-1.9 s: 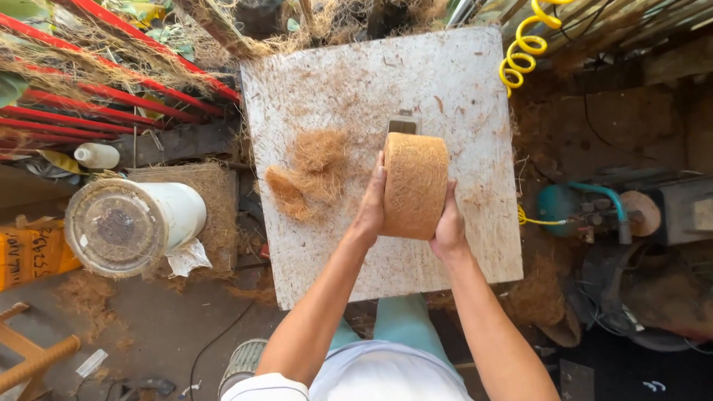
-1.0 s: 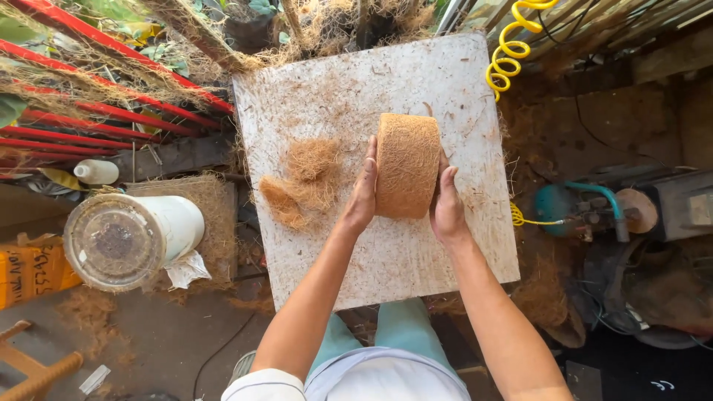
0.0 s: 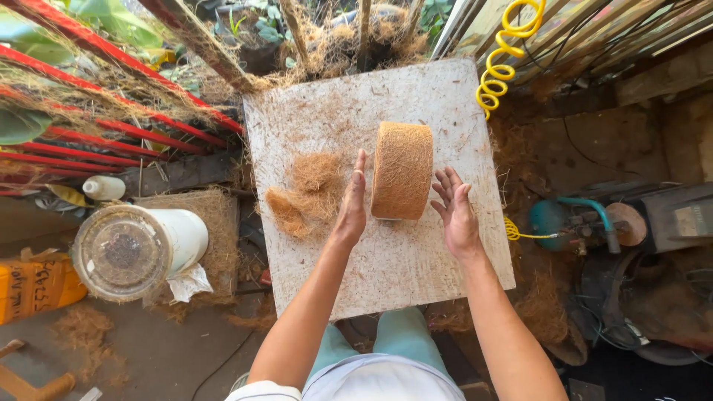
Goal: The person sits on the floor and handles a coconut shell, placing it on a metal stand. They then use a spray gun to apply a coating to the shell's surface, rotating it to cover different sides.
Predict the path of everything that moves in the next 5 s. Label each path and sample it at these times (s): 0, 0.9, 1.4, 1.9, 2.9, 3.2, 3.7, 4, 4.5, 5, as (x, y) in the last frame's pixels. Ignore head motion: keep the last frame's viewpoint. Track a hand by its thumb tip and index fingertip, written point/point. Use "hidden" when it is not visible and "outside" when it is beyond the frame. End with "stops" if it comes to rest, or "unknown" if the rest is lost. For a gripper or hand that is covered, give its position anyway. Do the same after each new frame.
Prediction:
metal spray gun with canister and yellow hose: hidden outside outside outside (504, 302) (464, 324) (450, 339) (452, 334) (447, 315) (449, 310)
left hand: (356, 171)/(359, 150) (416, 223)/(415, 215) (416, 246)/(410, 232) (404, 245)/(395, 224) (471, 277)/(470, 264) (425, 299)/(422, 283) (342, 281)/(343, 263) (341, 287)/(340, 269) (349, 289)/(346, 271) (348, 288)/(346, 270)
right hand: (471, 183)/(450, 165) outside outside outside (512, 327)/(502, 288) (466, 354)/(465, 313) (443, 364)/(455, 335) (442, 342)/(459, 328) (442, 320)/(454, 315) (445, 311)/(459, 309)

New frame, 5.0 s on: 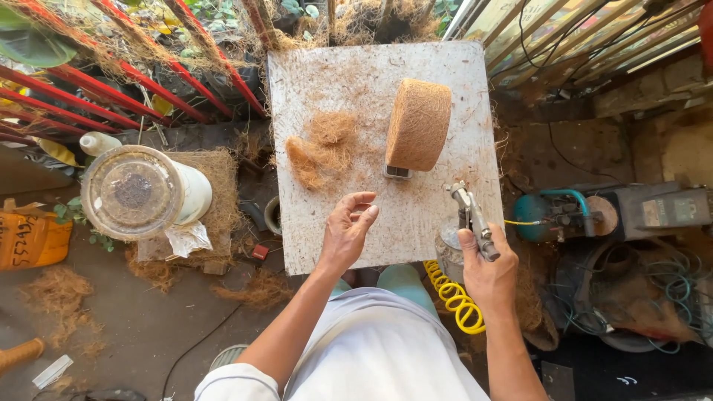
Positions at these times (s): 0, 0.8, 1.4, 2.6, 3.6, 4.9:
metal spray gun with canister and yellow hose: (466, 232) (441, 218) (466, 193) (524, 149) (553, 132) (556, 147)
left hand: (376, 209)/(373, 197) (377, 212)/(374, 199) (368, 211)/(365, 197) (426, 197)/(413, 182) (453, 170)/(409, 137) (456, 126)/(420, 76)
right hand: (463, 229)/(473, 233) (435, 215)/(446, 226) (464, 185)/(479, 200) (517, 140)/(534, 158) (550, 123)/(556, 138) (558, 138)/(553, 157)

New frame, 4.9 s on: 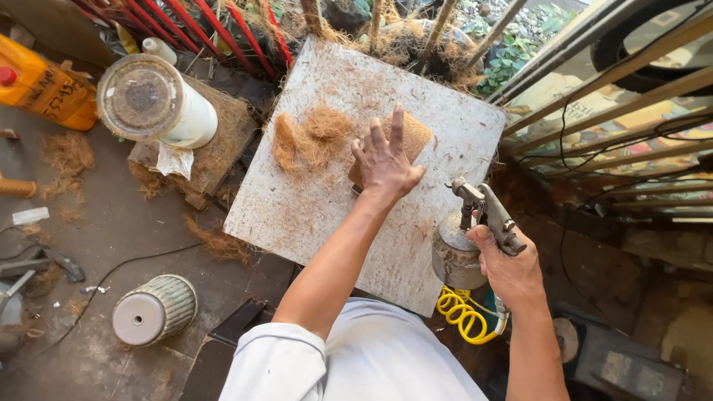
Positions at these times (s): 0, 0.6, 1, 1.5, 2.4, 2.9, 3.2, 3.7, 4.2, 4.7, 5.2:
brown fibrous coconut shell pot: (393, 150) (389, 146) (392, 147) (389, 155) (392, 159) (390, 159) (384, 164) (382, 168) (380, 171) stops
metal spray gun with canister and yellow hose: (470, 227) (475, 249) (474, 247) (448, 239) (402, 233) (399, 238) (416, 237) (404, 226) (429, 224) (421, 215) (411, 224)
left hand: (419, 170)/(398, 107) (401, 163)/(393, 103) (401, 177)/(375, 133) (396, 197)/(350, 148) (390, 202)/(339, 152) (395, 194)/(349, 155) (388, 200)/(343, 164) (384, 211)/(339, 169) (380, 215)/(338, 176) (376, 221)/(330, 180) (390, 195)/(362, 128)
right hand: (473, 220)/(467, 237) (476, 244)/(476, 274) (482, 250)/(475, 260) (439, 242)/(449, 230) (388, 230)/(407, 237) (386, 241)/(395, 241) (407, 234)/(418, 244) (398, 224)/(410, 239) (427, 213)/(437, 241) (417, 202)/(420, 224) (408, 215)/(412, 234)

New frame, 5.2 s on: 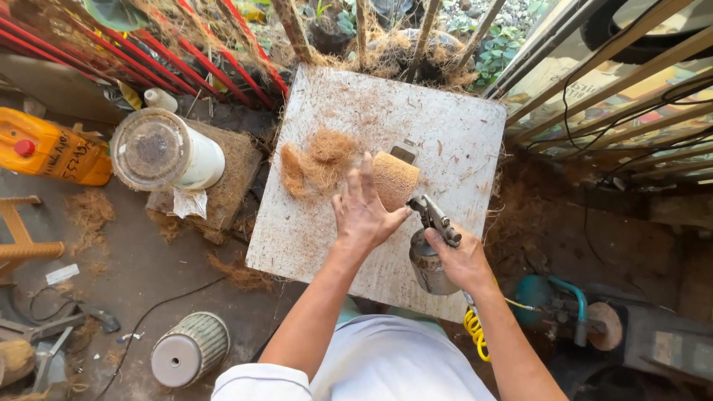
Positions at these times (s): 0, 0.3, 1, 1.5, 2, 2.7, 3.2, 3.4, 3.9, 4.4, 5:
brown fibrous coconut shell pot: (387, 189) (392, 184) (397, 167) (384, 181) (384, 177) (383, 177) (382, 179) (384, 182) (383, 186) (373, 191) (386, 187)
metal spray gun with canister and yellow hose: (431, 237) (433, 245) (474, 266) (438, 262) (413, 265) (401, 267) (394, 266) (384, 266) (397, 258) (434, 253) (485, 261)
left hand: (406, 212)/(368, 151) (406, 208)/(385, 148) (405, 199)/(364, 160) (397, 222)/(349, 187) (366, 216)/(346, 181) (327, 193)/(346, 180) (352, 203)/(354, 187) (354, 204)/(354, 193) (354, 211)/(352, 196) (372, 218)/(351, 180) (399, 212)/(371, 160)
right hand: (428, 229)/(434, 247) (425, 235)/(433, 252) (476, 262)/(474, 277) (431, 274)/(440, 247) (397, 277)/(414, 258) (384, 275)/(403, 261) (378, 269)/(398, 263) (367, 275)/(386, 264) (384, 260)/(398, 271) (429, 243)/(443, 258) (488, 254)/(491, 266)

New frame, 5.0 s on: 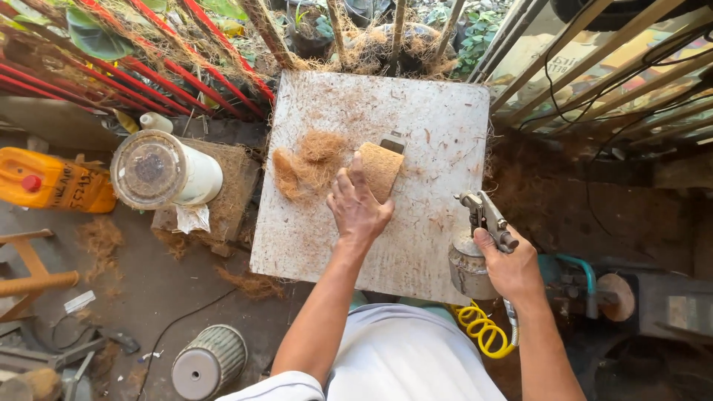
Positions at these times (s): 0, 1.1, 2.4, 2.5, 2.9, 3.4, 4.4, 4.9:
brown fibrous coconut shell pot: (373, 178) (382, 159) (379, 159) (378, 161) (375, 160) (378, 161) (388, 145) (383, 151)
metal spray gun with canister and yellow hose: (477, 239) (467, 240) (395, 244) (402, 237) (421, 213) (422, 199) (471, 228) (472, 232)
left hand: (388, 201)/(355, 153) (403, 192)/(353, 161) (324, 172)/(337, 161) (329, 171)/(339, 159) (374, 187)/(350, 157) (389, 207)/(346, 166) (401, 164)/(380, 111) (398, 183)/(355, 148)
right hand: (478, 232)/(484, 244) (467, 242)/(468, 237) (379, 252)/(397, 252) (386, 243)/(403, 244) (411, 210)/(430, 227) (414, 190)/(435, 212) (472, 218)/(483, 244) (474, 227)/(477, 231)

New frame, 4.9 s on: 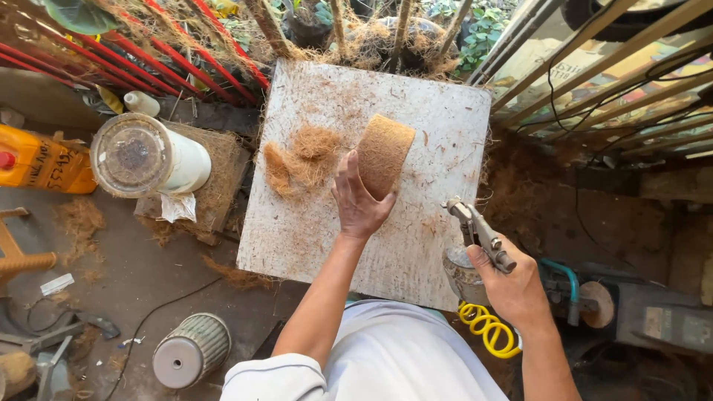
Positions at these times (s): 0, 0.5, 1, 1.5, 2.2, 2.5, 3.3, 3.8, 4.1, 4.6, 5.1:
brown fibrous coconut shell pot: (382, 156) (377, 165) (373, 170) (371, 169) (369, 176) (370, 178) (370, 182) (368, 179) (377, 177) (380, 158) (383, 157)
metal spray gun with canister and yellow hose: (469, 247) (414, 234) (394, 234) (384, 242) (406, 224) (409, 224) (433, 220) (413, 227) (417, 228) (434, 254) (448, 252)
left hand: (395, 188)/(353, 152) (396, 201)/(336, 171) (389, 212)/(330, 175) (386, 210)/(326, 174) (380, 221)/(335, 185) (379, 223)/(334, 188) (379, 227)/(334, 192) (374, 218)/(331, 177) (407, 174)/(369, 127) (394, 171)/(372, 111) (399, 185)/(360, 140)
right hand: (471, 244)/(474, 246) (398, 243)/(409, 238) (378, 240)/(399, 241) (367, 249)/(387, 252) (398, 221)/(415, 231) (399, 215)/(416, 223) (426, 213)/(438, 221) (403, 223)/(410, 220) (406, 222)/(413, 208) (423, 252)/(427, 240) (445, 258)/(449, 247)

